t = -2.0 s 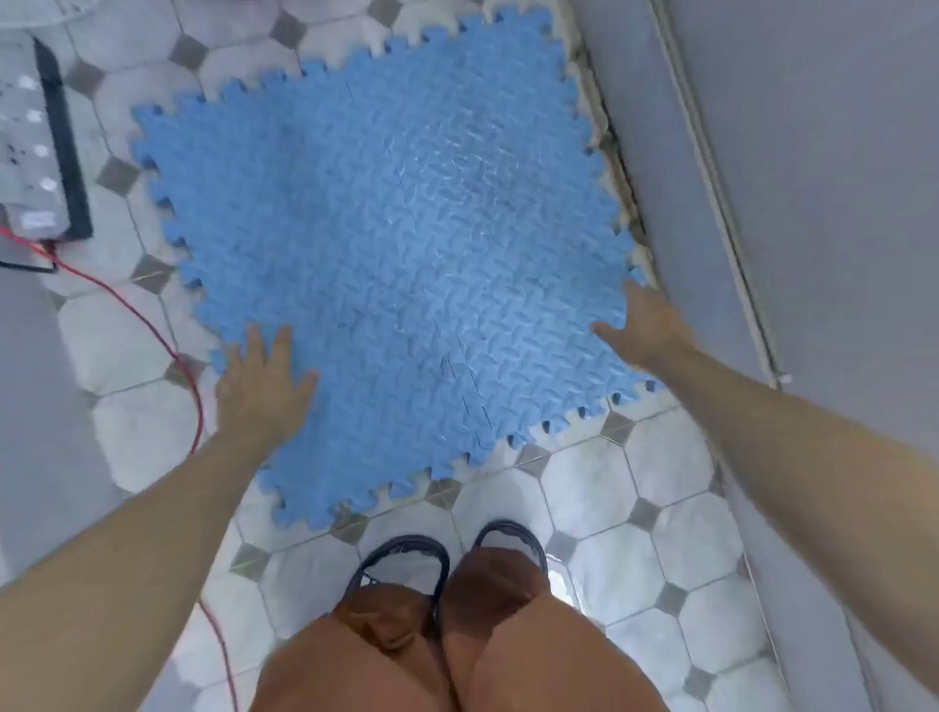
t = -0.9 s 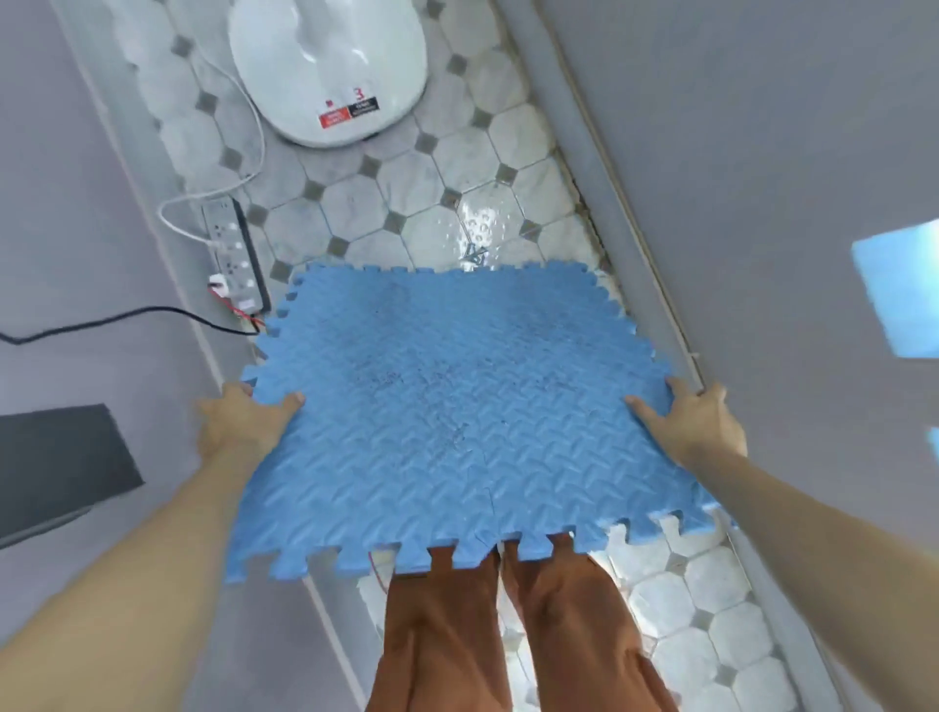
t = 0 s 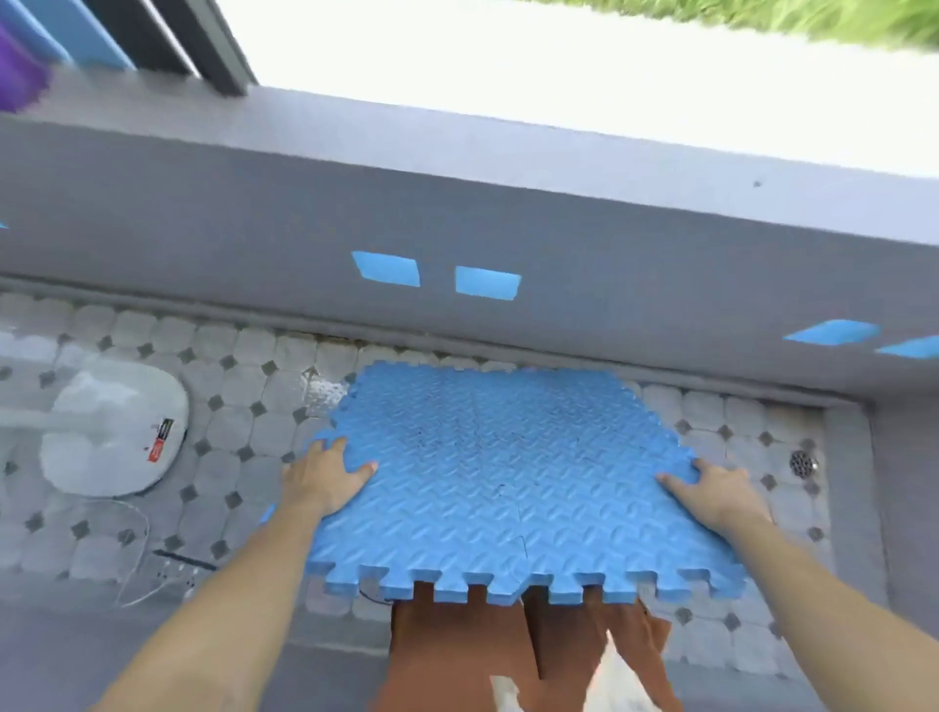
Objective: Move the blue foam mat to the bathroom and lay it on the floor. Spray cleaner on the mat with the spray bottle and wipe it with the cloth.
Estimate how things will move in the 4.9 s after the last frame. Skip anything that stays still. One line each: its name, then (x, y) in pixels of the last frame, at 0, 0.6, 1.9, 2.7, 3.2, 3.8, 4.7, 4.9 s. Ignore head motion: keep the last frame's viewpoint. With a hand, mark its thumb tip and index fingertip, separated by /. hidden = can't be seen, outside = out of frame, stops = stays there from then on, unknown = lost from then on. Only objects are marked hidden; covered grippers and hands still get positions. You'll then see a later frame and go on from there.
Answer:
blue foam mat: (506, 467) (798, 579) (752, 529) (736, 523) stops
dark blue cloth: hidden outside outside outside outside outside (768, 447) (721, 448)
orange spray bottle: hidden outside outside outside outside outside (730, 575) (718, 575)
left hand: (377, 462)/(344, 438) (718, 469)/(698, 427) (699, 462)/(728, 442) outside outside outside (763, 447)/(779, 454) (705, 458)/(728, 464)
right hand: (659, 468)/(700, 460) outside (687, 587)/(710, 612) outside outside outside (811, 558)/(810, 561) (801, 549)/(798, 549)

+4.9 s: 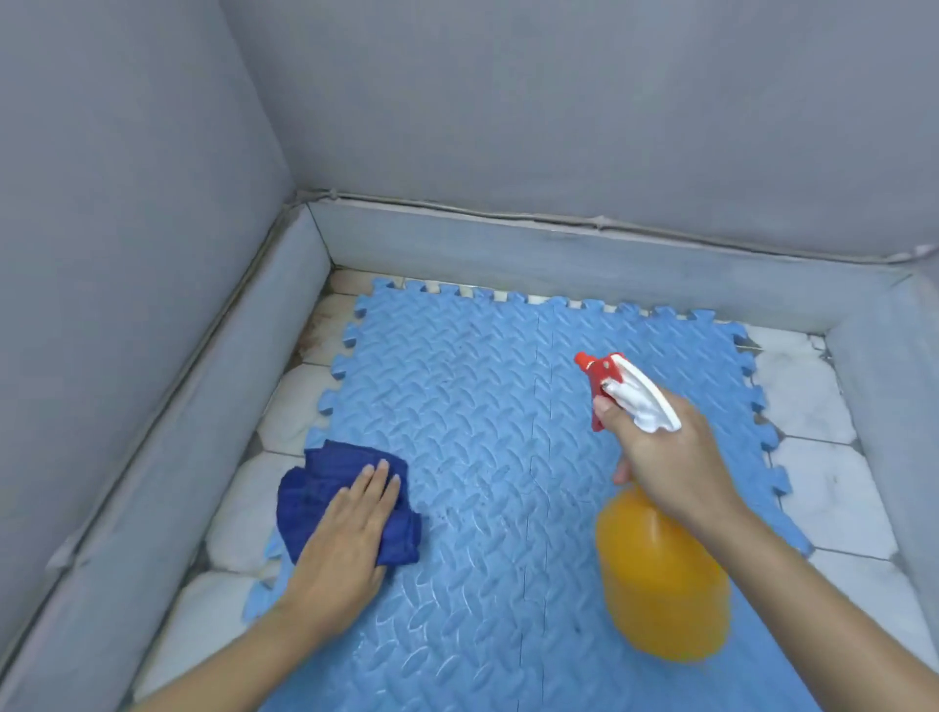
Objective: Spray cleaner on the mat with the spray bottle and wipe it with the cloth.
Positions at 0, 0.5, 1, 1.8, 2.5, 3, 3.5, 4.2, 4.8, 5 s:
dark blue cloth: (348, 504) (342, 517) (334, 509) (335, 508) (340, 493) (335, 522) (336, 519) (445, 565) stops
orange spray bottle: (659, 551) (599, 565) (587, 597) (611, 609) (662, 662) outside outside outside outside outside
left hand: (365, 562)/(390, 492) (357, 573)/(371, 502) (349, 555)/(353, 479) (413, 564)/(385, 460) (403, 524)/(377, 455) (398, 531)/(373, 463) (391, 518)/(372, 466) (538, 629)/(491, 507) (528, 616)/(500, 508) (530, 609)/(495, 511)
right hand: (600, 403)/(602, 412) (479, 430)/(502, 437) (462, 462)/(497, 495) (498, 427)/(535, 472) (561, 476)/(576, 494) (528, 691)/outside outside outside outside (804, 708)/outside

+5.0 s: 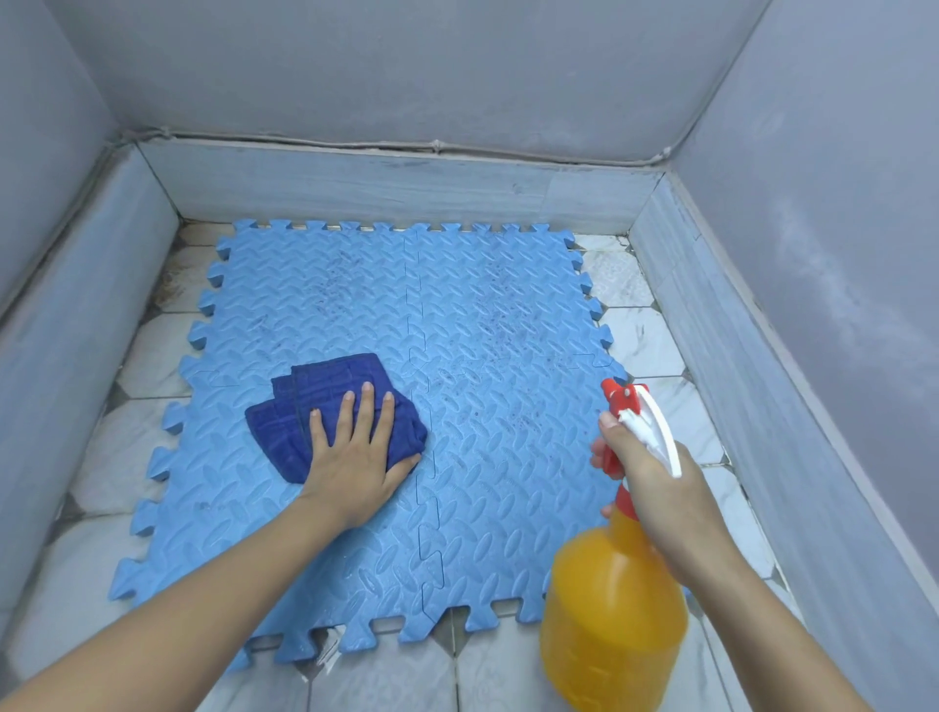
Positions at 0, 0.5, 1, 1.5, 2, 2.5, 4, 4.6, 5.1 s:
dark blue cloth: (336, 417) (338, 415) (345, 426) (345, 426) (345, 426) (345, 426) (336, 420) (283, 342) (352, 307)
orange spray bottle: (615, 595) (633, 543) outside outside (713, 701) (841, 643) hidden hidden hidden
left hand: (421, 451)/(384, 397) (437, 461)/(410, 405) (497, 487)/(478, 414) (494, 492)/(473, 414) (486, 491)/(465, 412) (559, 428)/(542, 342) (384, 416)/(352, 353) (332, 327)/(291, 296) (397, 310)/(386, 272)
right hand: (604, 413)/(594, 455) (615, 364)/(606, 402) (653, 583)/(660, 607) (701, 575)/(699, 627) (727, 516)/(721, 542) outside (447, 361)/(480, 303) (470, 357)/(481, 328) (470, 356)/(479, 324)

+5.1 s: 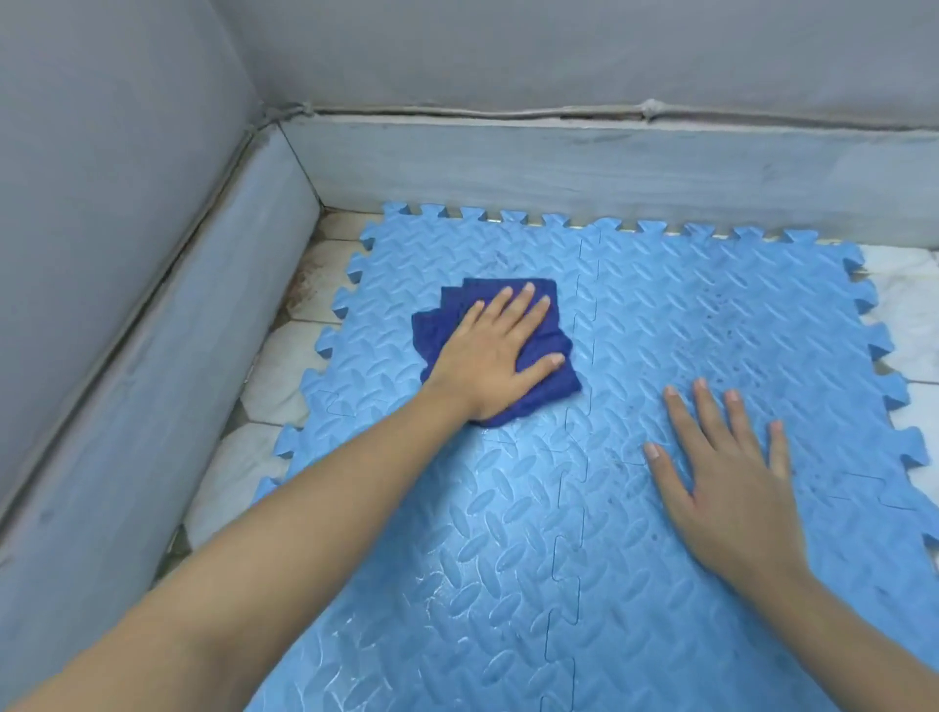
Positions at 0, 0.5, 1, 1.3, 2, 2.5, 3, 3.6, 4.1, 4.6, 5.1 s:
dark blue cloth: (494, 349) (555, 324) (396, 390) (472, 380) (578, 286) (608, 262) (751, 299) (675, 269) (672, 515) (734, 629) (851, 528)
left hand: (554, 358)/(544, 299) (619, 343)/(615, 294) (437, 414)/(446, 365) (519, 386)/(522, 338) (631, 279)/(612, 246) (658, 259)/(640, 226) (808, 317)/(801, 275) (722, 279)/(712, 238) (722, 576)/(720, 515) (805, 711)/(807, 623) (922, 584)/(915, 508)
right hand: (659, 449)/(675, 393) (658, 456)/(674, 402) (660, 455)/(676, 398) (660, 451)/(677, 395) (831, 459)/(838, 417) (830, 456)/(837, 417) (829, 457)/(838, 417) (833, 453)/(844, 414) (834, 456)/(846, 411) outside outside

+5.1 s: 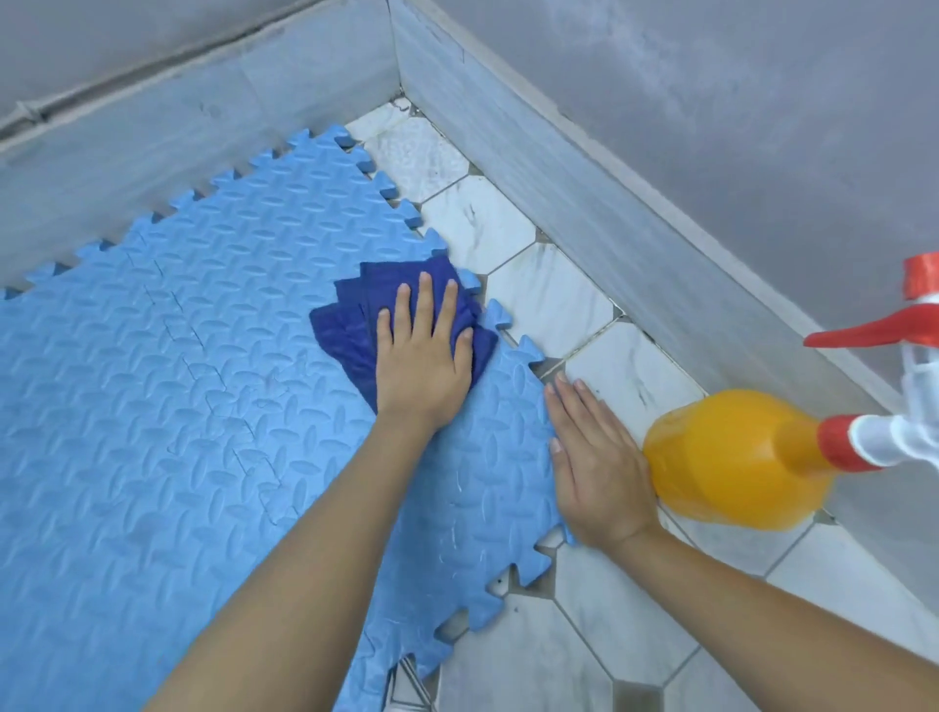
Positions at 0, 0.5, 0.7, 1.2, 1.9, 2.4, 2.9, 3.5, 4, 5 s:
dark blue cloth: (403, 330) (414, 388) (411, 489) (364, 556) (234, 659) (52, 698) (29, 647) (146, 574) (109, 642) (115, 550)
left hand: (464, 329)/(445, 286) (471, 374)/(448, 332) (473, 491)/(456, 433) (441, 534)/(405, 482) (324, 604)/(273, 566) (131, 597)/(75, 593) (68, 587)/(9, 584) (210, 518)/(168, 490) (181, 534)/(127, 529) (226, 493)/(188, 448)
right hand: (560, 434)/(553, 388) (562, 437)/(554, 390) (566, 439)/(556, 388) (405, 428)/(396, 380) (376, 443)/(374, 388) (379, 436)/(372, 383) (378, 436)/(369, 384) (379, 434)/(372, 382) (379, 436)/(370, 382) (370, 415)/(353, 367)

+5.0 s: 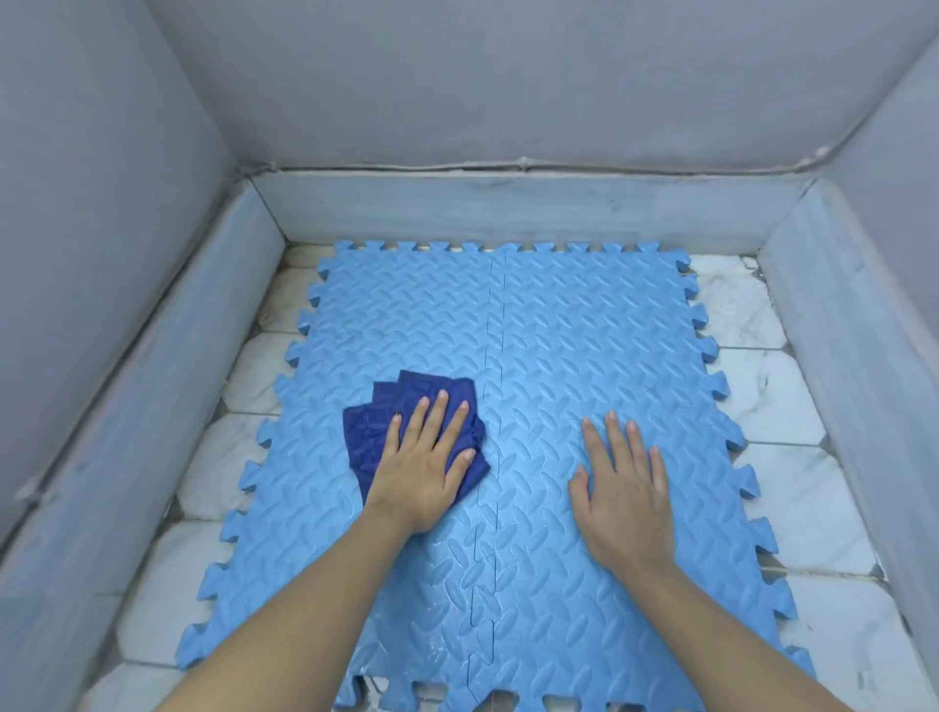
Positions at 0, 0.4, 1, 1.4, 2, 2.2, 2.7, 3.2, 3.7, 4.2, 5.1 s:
dark blue cloth: (414, 436) (370, 376) (370, 376) (370, 376) (370, 376) (370, 376) (370, 376) (429, 389) (605, 277) (435, 273) (365, 424)
left hand: (471, 450)/(461, 401) (465, 224)/(460, 135) outside outside (413, 0)/outside (390, 33)/outside (385, 171)/(344, 94) (474, 424)/(446, 389) (629, 305)/(625, 271) (445, 309)/(436, 283) (365, 490)/(380, 441)
right hand: (588, 473)/(594, 428) (578, 179)/(612, 130) outside outside outside outside outside (634, 389)/(655, 381) (639, 403)/(660, 372) stops

